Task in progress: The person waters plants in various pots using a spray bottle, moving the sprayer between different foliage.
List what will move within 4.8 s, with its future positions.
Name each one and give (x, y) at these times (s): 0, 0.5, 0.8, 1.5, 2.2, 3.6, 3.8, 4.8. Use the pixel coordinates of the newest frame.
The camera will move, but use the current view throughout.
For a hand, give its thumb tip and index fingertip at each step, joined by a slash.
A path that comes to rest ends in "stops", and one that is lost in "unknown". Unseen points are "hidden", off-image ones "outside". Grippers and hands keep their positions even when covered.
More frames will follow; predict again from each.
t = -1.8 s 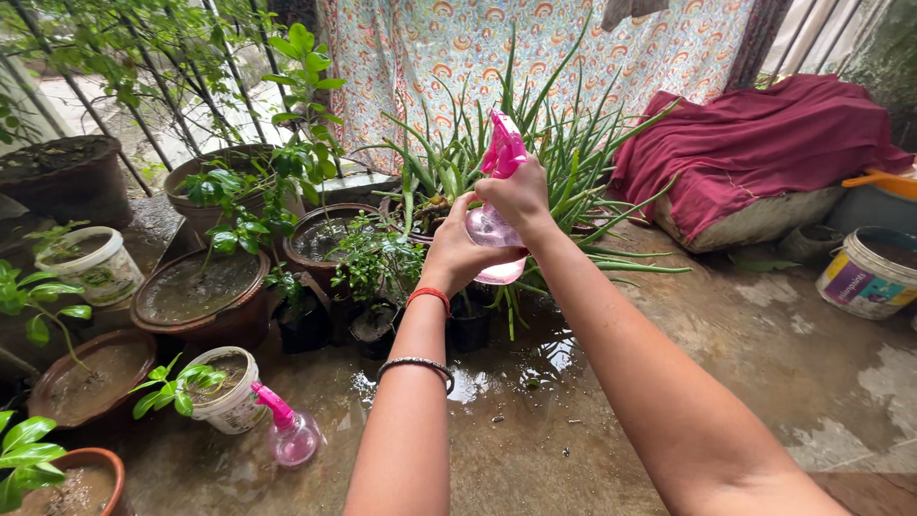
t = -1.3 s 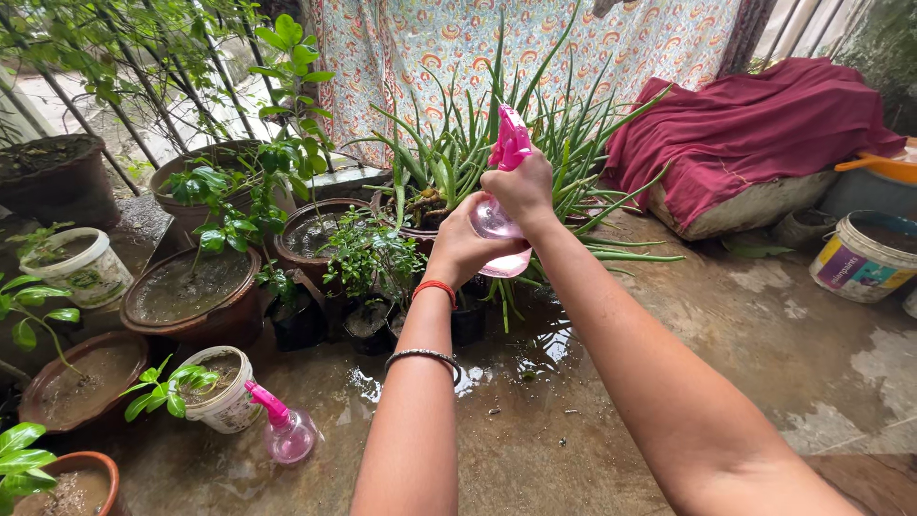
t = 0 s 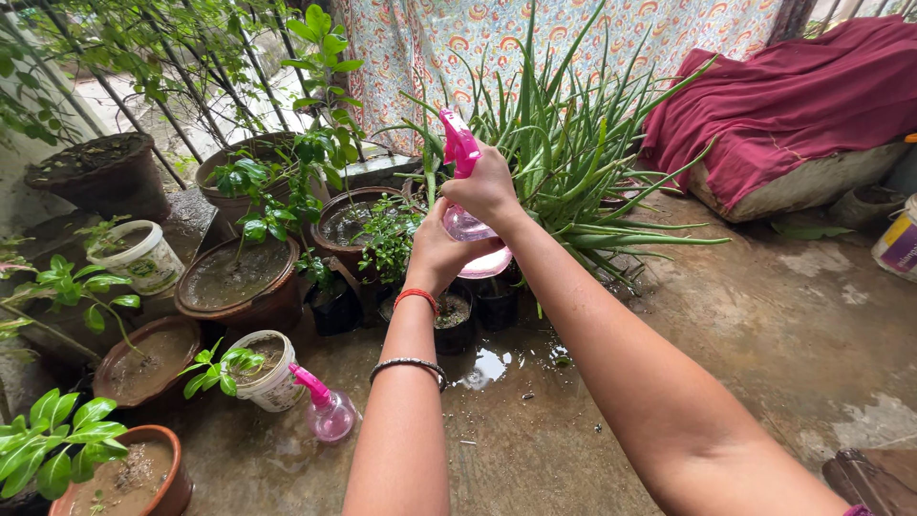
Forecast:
pink spray bottle: (471, 212) (468, 217) (477, 215) (534, 201) (594, 196) (530, 200) (521, 204) (493, 288)
left hand: (504, 245)/(467, 200) (503, 248)/(464, 201) (511, 246)/(469, 202) (567, 233)/(528, 187) (624, 231)/(589, 181) (560, 234)/(522, 186) (550, 240)/(513, 190) (510, 324)/(502, 286)
right hand: (450, 184)/(450, 156) (446, 191)/(446, 161) (455, 185)/(457, 158) (518, 169)/(520, 142) (583, 161)/(588, 143) (514, 171)/(515, 145) (503, 176)/(503, 148) (472, 263)/(473, 242)

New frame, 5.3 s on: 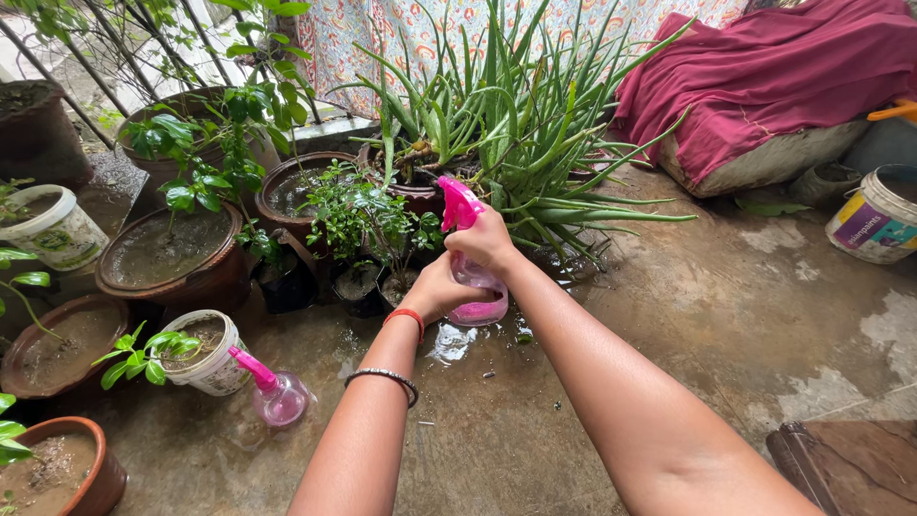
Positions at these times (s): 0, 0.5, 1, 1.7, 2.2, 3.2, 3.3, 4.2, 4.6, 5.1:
pink spray bottle: (471, 262) (481, 258) (469, 270) (398, 293) (378, 298) (419, 299) (420, 298) (390, 286) (374, 273) (358, 261)
left hand: (492, 296)/(478, 256) (499, 294)/(488, 256) (488, 309)/(480, 264) (420, 331)/(411, 287) (405, 335)/(391, 294) (441, 337)/(435, 301) (443, 335)/(437, 297) (415, 323)/(406, 283) (402, 307)/(391, 270) (387, 295)/(367, 255)
right hand: (450, 239)/(449, 220) (463, 235)/(465, 219) (447, 248)/(446, 228) (375, 272)/(371, 246) (354, 280)/(349, 255) (395, 279)/(396, 261) (396, 278)/(397, 258) (363, 267)/(361, 244) (346, 252)/(344, 232) (329, 238)/(324, 217)

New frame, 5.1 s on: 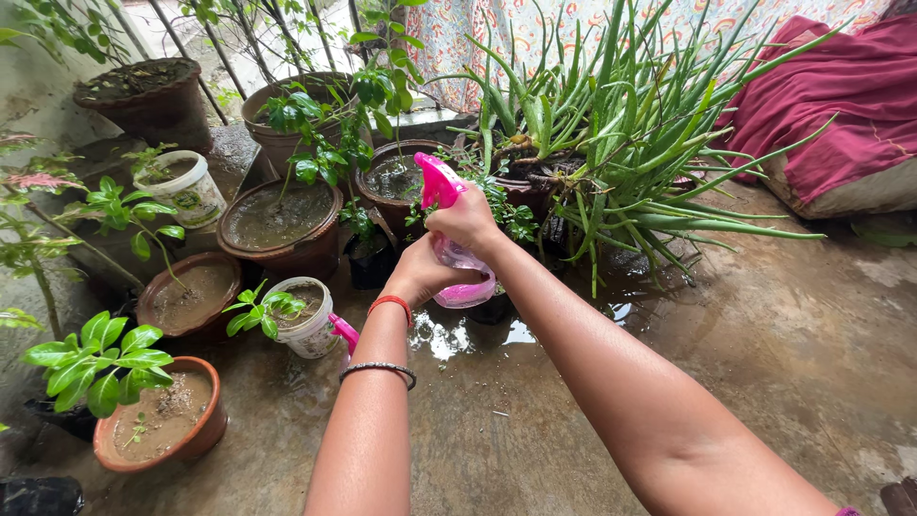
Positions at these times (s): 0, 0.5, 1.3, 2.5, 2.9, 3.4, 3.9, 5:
pink spray bottle: (456, 244) (437, 237) (463, 205) (426, 216) (398, 235) (385, 228) (395, 201) (460, 178)
left hand: (482, 280)/(462, 239) (458, 274)/(448, 237) (499, 244)/(450, 190) (460, 254)/(424, 202) (434, 270)/(403, 221) (421, 264)/(384, 212) (431, 241)/(395, 187) (497, 219)/(457, 156)
right hand: (432, 219)/(429, 198) (399, 222)/(399, 187) (438, 176)/(439, 142) (398, 191)/(400, 162) (367, 213)/(366, 188) (354, 204)/(355, 182) (365, 174)/(367, 152) (438, 144)/(437, 111)

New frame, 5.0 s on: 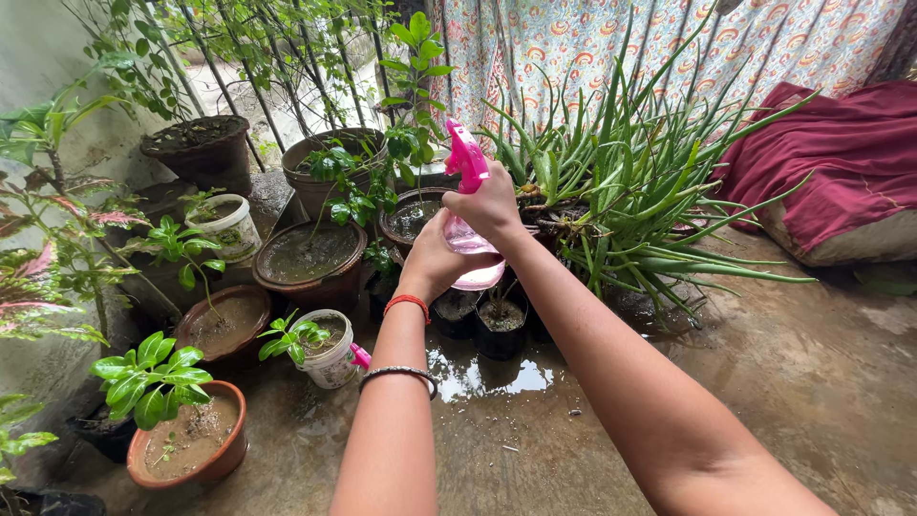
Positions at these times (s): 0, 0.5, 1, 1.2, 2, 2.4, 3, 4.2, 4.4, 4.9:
pink spray bottle: (470, 224) (469, 239) (470, 276) (475, 287) (501, 293) (495, 296) (452, 290) (461, 223) (475, 210) (491, 192)
left hand: (501, 260)/(467, 204) (498, 277)/(468, 222) (491, 308)/(480, 267) (495, 322)/(483, 283) (519, 326)/(510, 295) (513, 326)/(504, 293) (476, 320)/(464, 285) (488, 261)/(447, 209) (501, 251)/(462, 199) (519, 236)/(481, 177)
right hand: (451, 194)/(451, 165) (446, 212)/(450, 184) (448, 252)/(450, 234) (453, 264)/(454, 249) (482, 269)/(485, 259) (473, 270)/(476, 261) (429, 268)/(429, 249) (443, 195)/(443, 174) (456, 178)/(456, 158) (473, 160)/(472, 141)

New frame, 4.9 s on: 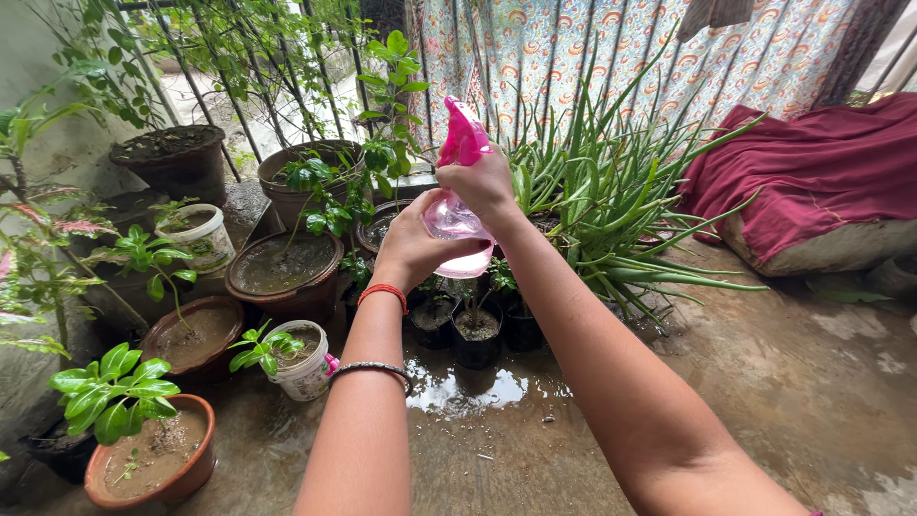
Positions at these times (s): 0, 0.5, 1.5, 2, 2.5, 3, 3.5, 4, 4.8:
pink spray bottle: (460, 206) (513, 205) (581, 223) (581, 236) (572, 252) (548, 258) (524, 258) (535, 246) (603, 243)
left hand: (486, 248)/(450, 192) (540, 250)/(483, 172) (602, 265)/(576, 201) (594, 276)/(569, 224) (590, 287)/(571, 231) (571, 290)/(561, 248) (544, 290)/(536, 253) (555, 281)/(536, 235) (620, 277)/(600, 234)
right hand: (442, 175)/(442, 157) (494, 168)/(494, 148) (563, 191)/(569, 170) (560, 211)/(571, 186) (552, 225)/(560, 210) (529, 232)/(537, 217) (504, 233)/(512, 211) (519, 220)/(529, 198) (591, 213)/(600, 205)

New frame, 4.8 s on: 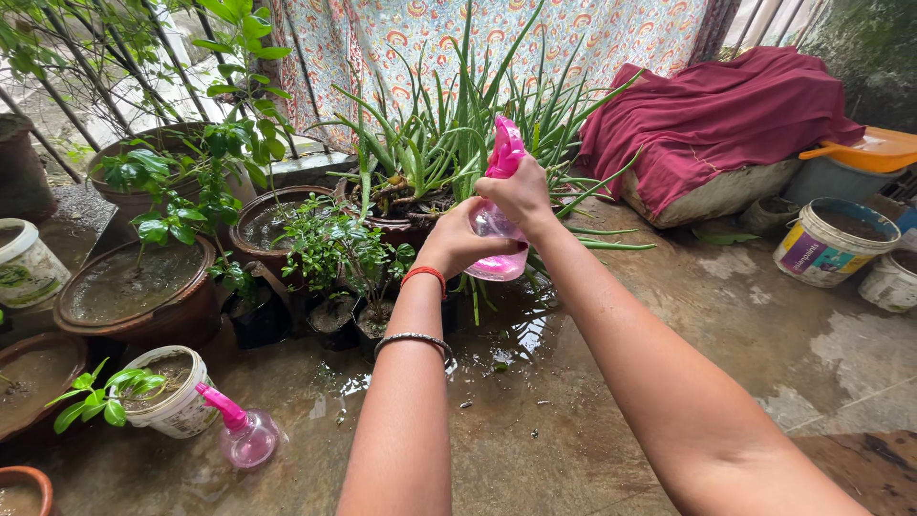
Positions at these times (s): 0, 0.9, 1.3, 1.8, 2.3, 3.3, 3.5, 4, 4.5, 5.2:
pink spray bottle: (499, 214) (392, 229) (300, 261) (194, 286) (168, 282) (210, 272) (230, 265) (272, 260) (267, 267) (251, 282)
left hand: (516, 248)/(495, 204) (419, 270)/(384, 208) (330, 300)/(310, 247) (229, 324)/(201, 266) (197, 322)/(173, 266) (246, 303)/(211, 256) (266, 295)/(221, 247) (305, 291)/(270, 245) (299, 293)/(262, 251) (285, 308)/(270, 277)
right hand: (483, 182)/(493, 173) (365, 198)/(370, 176) (262, 233)/(268, 202) (145, 262)/(149, 225) (127, 259)/(128, 224) (173, 252)/(169, 217) (191, 244)/(189, 212) (232, 236)/(235, 208) (230, 242)/(234, 222) (209, 265)/(204, 231)

